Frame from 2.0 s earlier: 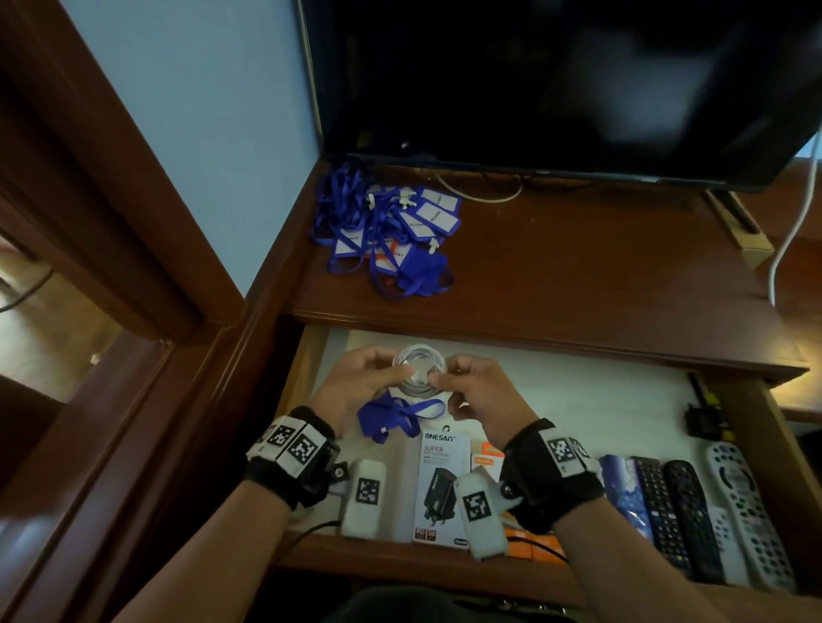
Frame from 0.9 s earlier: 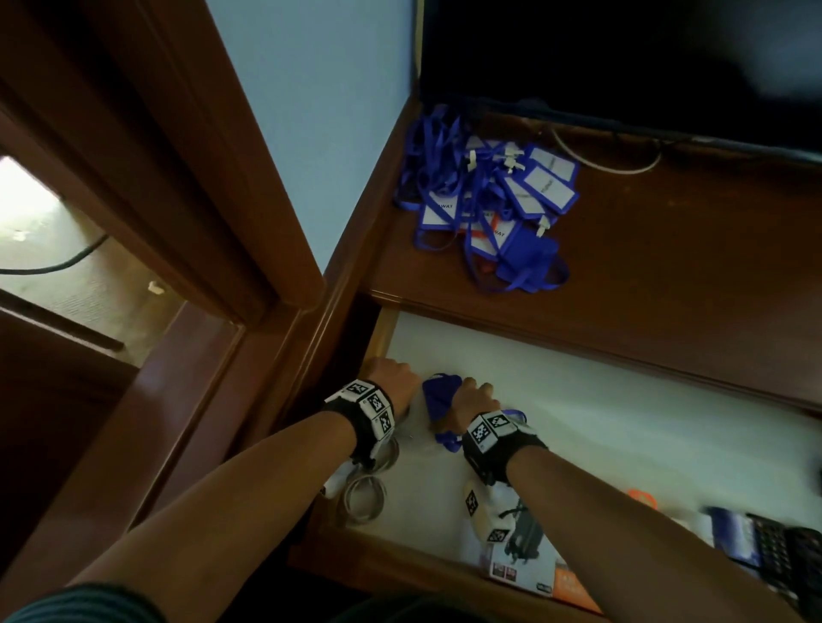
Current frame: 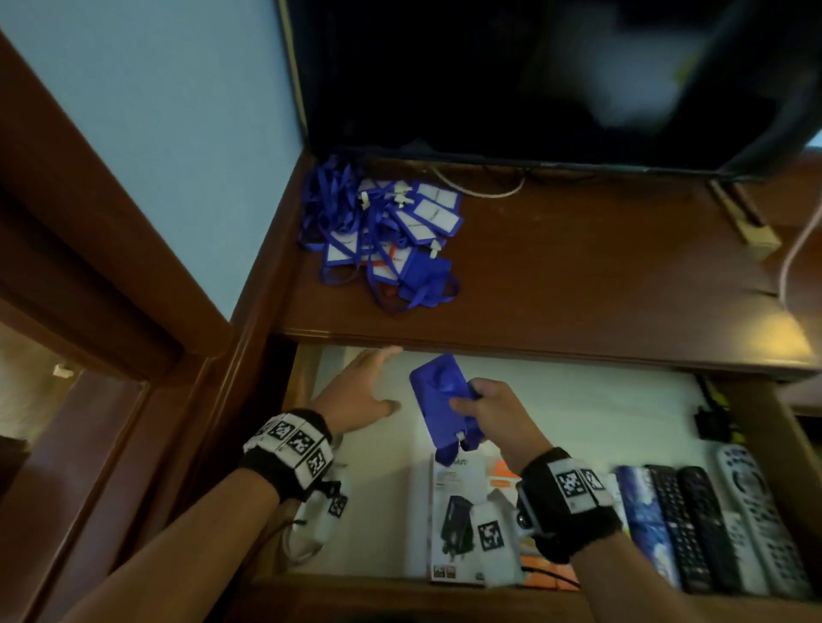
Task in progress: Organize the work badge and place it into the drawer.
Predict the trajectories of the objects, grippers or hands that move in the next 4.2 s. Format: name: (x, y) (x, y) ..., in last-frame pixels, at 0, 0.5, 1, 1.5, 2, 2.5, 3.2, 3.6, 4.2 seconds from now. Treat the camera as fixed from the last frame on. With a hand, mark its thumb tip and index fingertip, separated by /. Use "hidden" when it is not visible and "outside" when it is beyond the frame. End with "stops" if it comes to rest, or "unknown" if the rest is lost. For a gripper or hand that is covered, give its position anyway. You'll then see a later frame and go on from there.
blue badge with lanyard: (444, 399) (496, 383) (454, 338) (522, 370) (496, 393) (526, 362) (503, 427) (507, 444) (511, 381)
left hand: (399, 403)/(400, 346) (492, 394)/(515, 335) (465, 357)/(461, 367) (543, 397)/(532, 389) (507, 411)/(502, 408) (538, 371)/(543, 365) (494, 391)/(509, 378) (486, 399)/(486, 407) (471, 338)/(476, 360)
right hand: (453, 406)/(461, 410) (523, 374)/(513, 387) (656, 364)/(650, 366) (546, 382)/(535, 373) (594, 401)/(631, 429) (544, 383)/(537, 397) (517, 425)/(524, 437) (535, 394)/(538, 431) (532, 362)/(534, 388)

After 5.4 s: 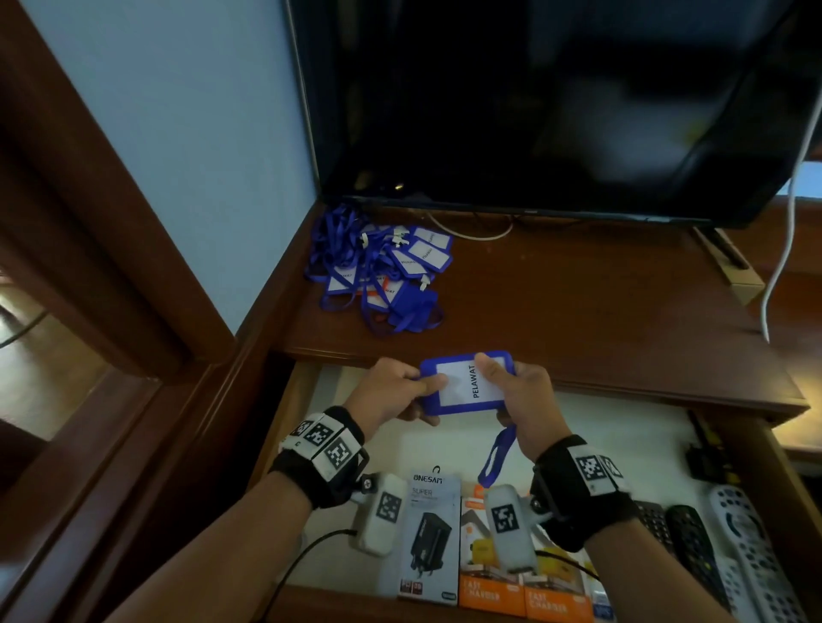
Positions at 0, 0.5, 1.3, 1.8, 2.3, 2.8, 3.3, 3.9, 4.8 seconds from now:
blue badge with lanyard: (467, 383) (437, 360) (444, 463) (475, 416) (450, 364) (454, 462) (456, 474) (466, 385) (381, 393)
left hand: (445, 379)/(437, 398) (413, 362)/(409, 372) (419, 440)/(409, 445) (455, 418)/(455, 416) (425, 367)/(427, 377) (432, 440)/(412, 449) (429, 453)/(423, 459) (432, 386)/(439, 388) (362, 401)/(366, 402)
right hand: (477, 354)/(484, 380) (461, 368)/(463, 401) (469, 399)/(473, 424) (473, 401)/(444, 413) (439, 397)/(454, 431) (443, 413)/(468, 446) (458, 425)/(462, 439) (452, 396)/(447, 389) (428, 387)/(416, 387)

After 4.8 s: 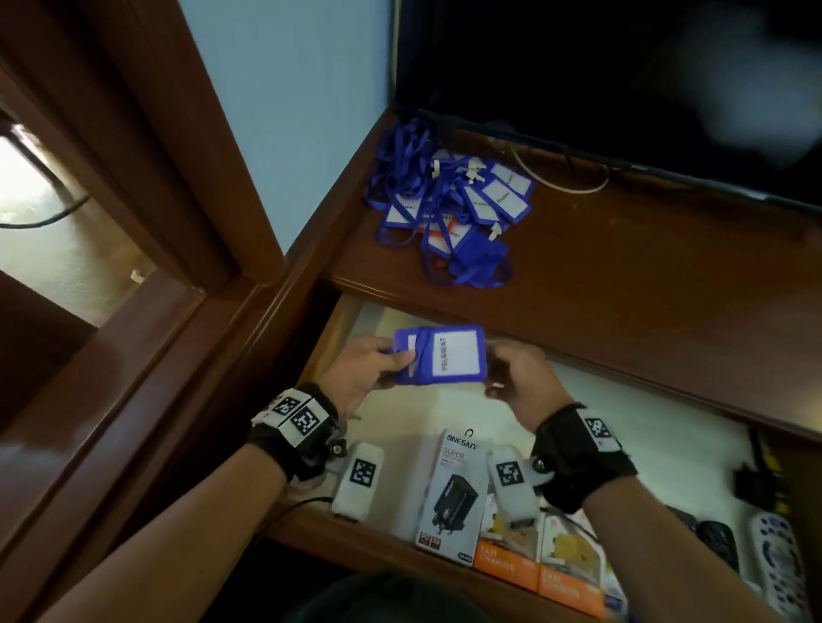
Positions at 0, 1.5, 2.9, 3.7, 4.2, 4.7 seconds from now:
blue badge with lanyard: (441, 356) (402, 501) stops
blue badge with lanyard: (479, 257) (534, 304) (528, 303) (589, 302) (776, 374) (669, 403)
left hand: (413, 356)/(417, 357) (435, 453)/(432, 429) (437, 333)/(457, 279) (442, 341)/(457, 280) (450, 347)/(457, 280) (454, 335)/(458, 274)
right hand: (488, 355)/(476, 354) (544, 348)/(538, 328) (540, 302)/(545, 296) (584, 316)/(580, 314) (760, 370)/(778, 358) (681, 398)/(656, 376)

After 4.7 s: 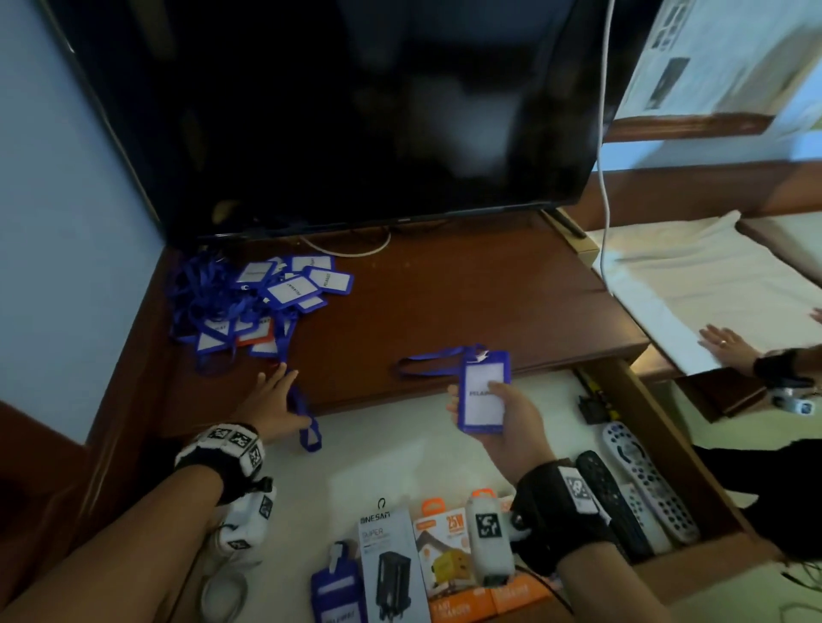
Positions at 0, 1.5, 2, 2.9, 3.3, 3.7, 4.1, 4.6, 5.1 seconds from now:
blue badge with lanyard: (483, 392) (391, 491) (380, 459) (400, 444) (393, 444) (393, 462) (382, 467) (389, 468) (350, 440)
left hand: (312, 424)/(294, 366) (389, 439)/(388, 420) (359, 422)/(357, 406) (366, 462)/(357, 434) (352, 447)/(349, 445) (365, 472)/(358, 478) (351, 487)/(347, 491) (368, 499)/(358, 510) (329, 465)/(326, 471)
right hand: (486, 385)/(468, 376) (383, 435)/(380, 409) (374, 448)/(369, 433) (421, 423)/(426, 444) (411, 427)/(415, 449) (411, 439)/(412, 457) (396, 443)/(399, 459) (406, 431)/(410, 451) (388, 441)/(396, 479)

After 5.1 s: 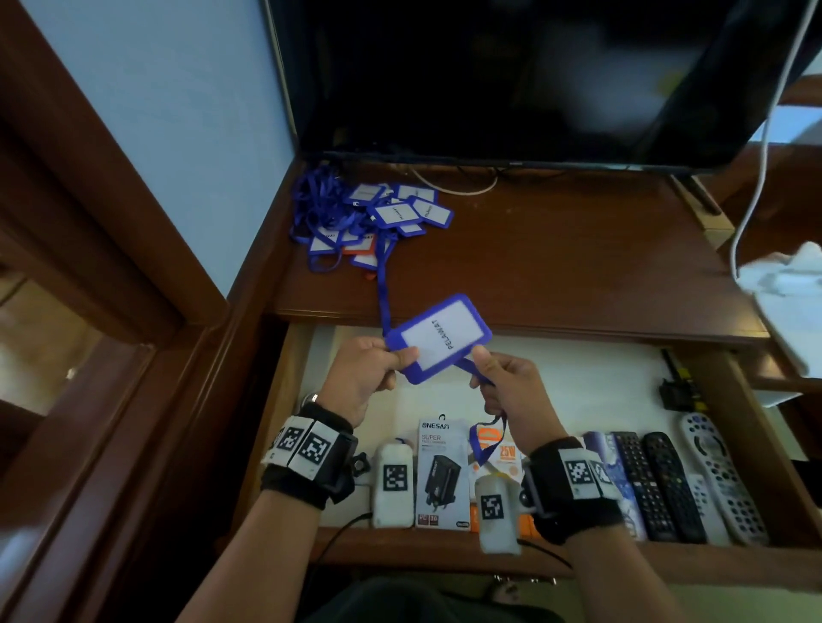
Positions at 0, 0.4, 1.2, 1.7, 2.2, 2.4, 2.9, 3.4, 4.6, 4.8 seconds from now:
blue badge with lanyard: (438, 338) (451, 344) (477, 413) (464, 399) (450, 310) (430, 287) (414, 306) (456, 397) (437, 359) (438, 362)
left hand: (415, 355)/(412, 360) (427, 357)/(423, 365) (449, 412)/(441, 414) (429, 399)/(433, 398) (416, 337)/(427, 331) (399, 315)/(406, 314) (392, 328)/(394, 335) (433, 400)/(426, 403) (399, 361)/(401, 368) (402, 356)/(403, 366)
right hand: (473, 345)/(473, 381) (449, 372)/(448, 398) (481, 351)/(472, 364) (461, 363)/(458, 380) (453, 343)/(447, 364) (454, 365)/(456, 374) (449, 373)/(457, 396) (461, 359)/(449, 380) (432, 365)/(429, 358) (434, 362)/(431, 361)

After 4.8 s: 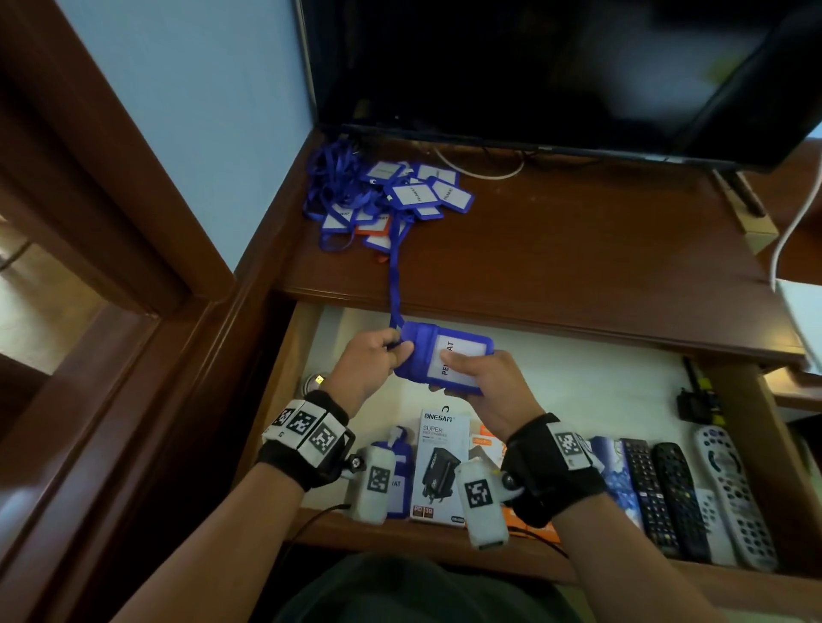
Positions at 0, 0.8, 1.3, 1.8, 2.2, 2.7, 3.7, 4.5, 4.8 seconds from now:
blue badge with lanyard: (444, 358) (453, 368) (433, 381) (344, 438) (352, 473) (355, 491) (346, 500) stops
blue badge with lanyard: (412, 195) (412, 195) (412, 195) (412, 195) (409, 194) (400, 199) (460, 309) (501, 425) (482, 422)
left hand: (408, 345)/(408, 356) (425, 357)/(432, 355) (403, 375)/(412, 369) (335, 395)/(335, 398) (348, 421)/(349, 424) (348, 440)/(350, 443) (461, 314)/(465, 322) (512, 363)/(521, 395) (509, 383)/(504, 388)
right hand: (441, 355)/(438, 354) (457, 356)/(450, 390) (438, 363)/(434, 405) (398, 293)/(408, 308) (396, 277)/(405, 284) (408, 274)/(408, 274) (526, 279)/(527, 279) (604, 295)/(603, 299) (634, 308)/(628, 310)

